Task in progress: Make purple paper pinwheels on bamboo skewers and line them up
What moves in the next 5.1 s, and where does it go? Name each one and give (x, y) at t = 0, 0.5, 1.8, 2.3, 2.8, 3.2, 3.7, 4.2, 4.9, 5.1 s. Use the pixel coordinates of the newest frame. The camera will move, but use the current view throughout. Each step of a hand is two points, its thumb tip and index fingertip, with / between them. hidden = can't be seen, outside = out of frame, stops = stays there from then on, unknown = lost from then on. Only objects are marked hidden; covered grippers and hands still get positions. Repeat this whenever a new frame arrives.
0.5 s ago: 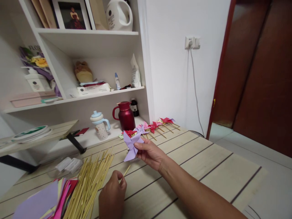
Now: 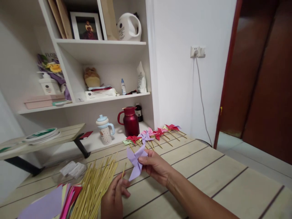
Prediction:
purple paper pinwheel: (136, 161) (130, 179) (131, 181) (131, 182) (131, 183) (130, 185) (131, 185) (133, 178) stops
bamboo skewer: (122, 178) (108, 176) (109, 176) (109, 185) (108, 175) (110, 177) (112, 177) (104, 185) stops
left hand: (123, 178)/(124, 173) (110, 176)/(113, 172) (109, 174)/(114, 172) (114, 175)/(115, 176) (112, 176)/(112, 175) (112, 178)/(110, 176) (114, 176)/(114, 175) (100, 179)/(101, 172) (97, 180)/(97, 171) (98, 179)/(97, 171)
right hand: (138, 161)/(135, 156) (132, 180)/(128, 172) (134, 185)/(132, 174) (134, 186)/(132, 176) (134, 188)/(133, 177) (134, 189)/(133, 178) (133, 190)/(132, 180) (136, 181)/(135, 172) (137, 182)/(136, 172) (137, 183)/(137, 173)

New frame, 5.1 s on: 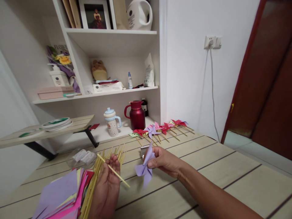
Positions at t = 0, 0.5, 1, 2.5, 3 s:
purple paper pinwheel: (146, 167) (145, 168) (146, 168) (158, 146) (157, 148)
bamboo skewer: (114, 171) (114, 171) (115, 171) (159, 215) (153, 196)
left hand: (109, 166)/(108, 158) (109, 166)/(108, 158) (110, 165)/(111, 159) (152, 212)/(154, 191) (145, 194)/(151, 197)
right hand: (148, 170)/(147, 162) (149, 171)/(147, 162) (149, 170)/(147, 162) (163, 147)/(156, 140) (161, 149)/(156, 143)

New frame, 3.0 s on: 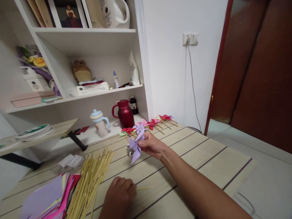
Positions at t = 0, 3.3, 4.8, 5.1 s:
purple paper pinwheel: (136, 145) (139, 147) (135, 153) (134, 154)
bamboo skewer: (137, 189) (87, 167) (116, 161) (115, 163)
left hand: (130, 187)/(135, 190) (109, 175)/(102, 163) (115, 170)/(121, 164) unknown
right hand: (139, 146)/(136, 141) (140, 148)/(138, 143) (136, 154)/(134, 150) (136, 156)/(133, 151)

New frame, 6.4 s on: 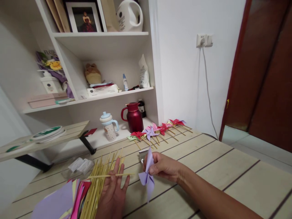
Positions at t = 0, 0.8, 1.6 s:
purple paper pinwheel: (148, 175) (148, 164) (148, 167)
bamboo skewer: (109, 176) (128, 189) (134, 189)
left hand: (113, 173)/(114, 167) (137, 179)/(135, 188) (133, 179)/(123, 168)
right hand: (151, 175)/(146, 168) (149, 157)/(143, 162) (149, 161)/(140, 159)

